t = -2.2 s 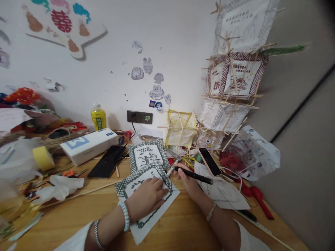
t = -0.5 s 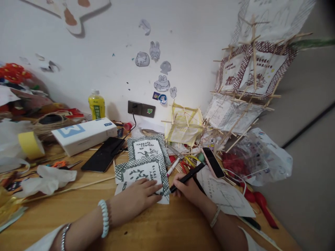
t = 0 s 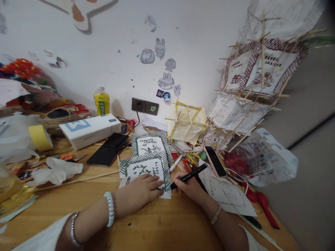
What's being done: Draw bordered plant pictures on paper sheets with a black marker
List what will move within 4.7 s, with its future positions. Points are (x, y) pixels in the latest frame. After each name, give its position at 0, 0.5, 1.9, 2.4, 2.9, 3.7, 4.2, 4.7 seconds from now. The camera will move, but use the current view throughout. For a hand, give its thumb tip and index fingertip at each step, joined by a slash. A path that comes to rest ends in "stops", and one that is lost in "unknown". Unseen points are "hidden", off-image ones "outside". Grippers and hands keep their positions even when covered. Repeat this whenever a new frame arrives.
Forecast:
right hand: (173, 180)/(174, 186) (174, 180)/(176, 188) (177, 174)/(177, 180) (176, 177)/(176, 184) (176, 177)/(176, 183) (176, 177)/(177, 183) (179, 175)/(180, 182) (176, 178)/(177, 185)

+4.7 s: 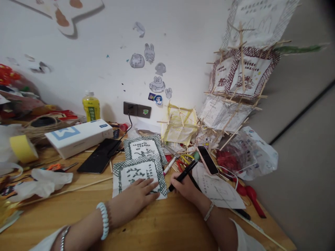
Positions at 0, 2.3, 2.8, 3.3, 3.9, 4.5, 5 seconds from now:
black marker: (183, 176) (191, 172) (188, 171) (188, 172) (190, 175) (186, 176) (176, 182)
paper sheet with leafy branch drawing and crosshatched border: (139, 178) (145, 191) (145, 191) (145, 191) (144, 188) (152, 168) (157, 175)
right hand: (171, 180)/(172, 187) (175, 170)/(175, 175) (174, 169)/(174, 173) (174, 168)/(172, 171) (177, 166)/(174, 161) (178, 163)/(175, 159) (175, 176)/(173, 161)

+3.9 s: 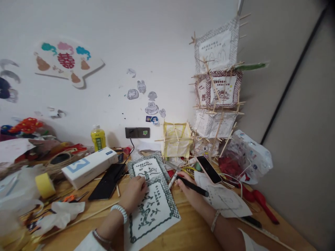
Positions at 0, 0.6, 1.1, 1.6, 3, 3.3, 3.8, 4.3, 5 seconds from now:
black marker: (193, 187) (189, 188) (181, 197) hidden (181, 200) (182, 196) (183, 196) (183, 196) (184, 194)
paper sheet with leafy branch drawing and crosshatched border: (151, 208) (156, 186) (162, 192) (167, 192) stops
left hand: (145, 186)/(145, 189) (141, 175)/(140, 178) (154, 196)/(152, 189) (158, 193)/(157, 190) (155, 219)/(157, 205) (154, 220)/(157, 204) (155, 219)/(157, 206) (155, 220)/(157, 205) (155, 219)/(159, 205)
right hand: (178, 180)/(176, 175) (180, 177)/(177, 173) (179, 191)/(175, 176) unknown

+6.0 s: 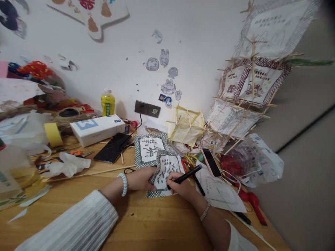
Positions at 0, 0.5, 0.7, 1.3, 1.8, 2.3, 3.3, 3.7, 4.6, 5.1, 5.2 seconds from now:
black marker: (185, 176) (186, 174) (186, 175) (185, 173) (187, 175) (186, 173) (188, 172) (188, 173) (189, 172) (191, 169) (192, 169)
right hand: (168, 183)/(168, 186) (170, 183)/(170, 186) (170, 182)/(170, 185) (172, 184)/(172, 187) (172, 182)/(172, 185) (173, 183)/(174, 185) (176, 182)/(176, 184) (176, 181)/(176, 183) (177, 181)/(178, 183) stops

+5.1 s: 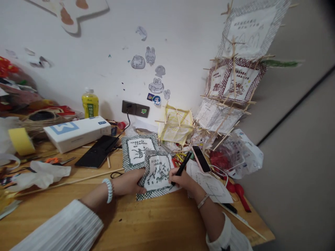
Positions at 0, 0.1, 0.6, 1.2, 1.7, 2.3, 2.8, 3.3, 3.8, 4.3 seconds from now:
black marker: (182, 167) (182, 168) (180, 168) (188, 164) (187, 180) (174, 177) (175, 177) (176, 174) stops
left hand: (144, 192)/(148, 181) (144, 192)/(147, 181) (144, 192)/(148, 181) (145, 188)/(145, 182) (145, 186)/(145, 182) (148, 198)/(151, 183) (148, 200)/(151, 182) stops
right hand: (170, 181)/(171, 183) (170, 179)/(171, 182) (171, 183)/(172, 184) (175, 173)/(175, 176) (161, 184)/(162, 181) (155, 191)/(159, 193) (156, 189)/(160, 191) (159, 186)/(161, 189) (158, 189)/(161, 191) (161, 186)/(163, 189)

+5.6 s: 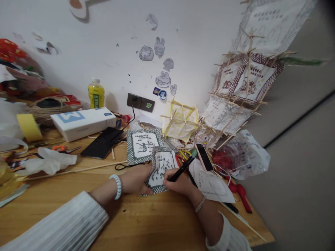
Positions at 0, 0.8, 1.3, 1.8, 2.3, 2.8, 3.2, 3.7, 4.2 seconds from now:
black marker: (180, 171) (181, 170) (185, 167) (183, 168) (184, 168) stops
right hand: (165, 182)/(167, 185) (166, 182)/(168, 185) (169, 179)/(171, 180) (168, 181)/(170, 183) (169, 180)/(172, 182) (171, 179)/(172, 181) (171, 180)/(173, 182) (172, 179)/(174, 181) (174, 178)/(174, 179)

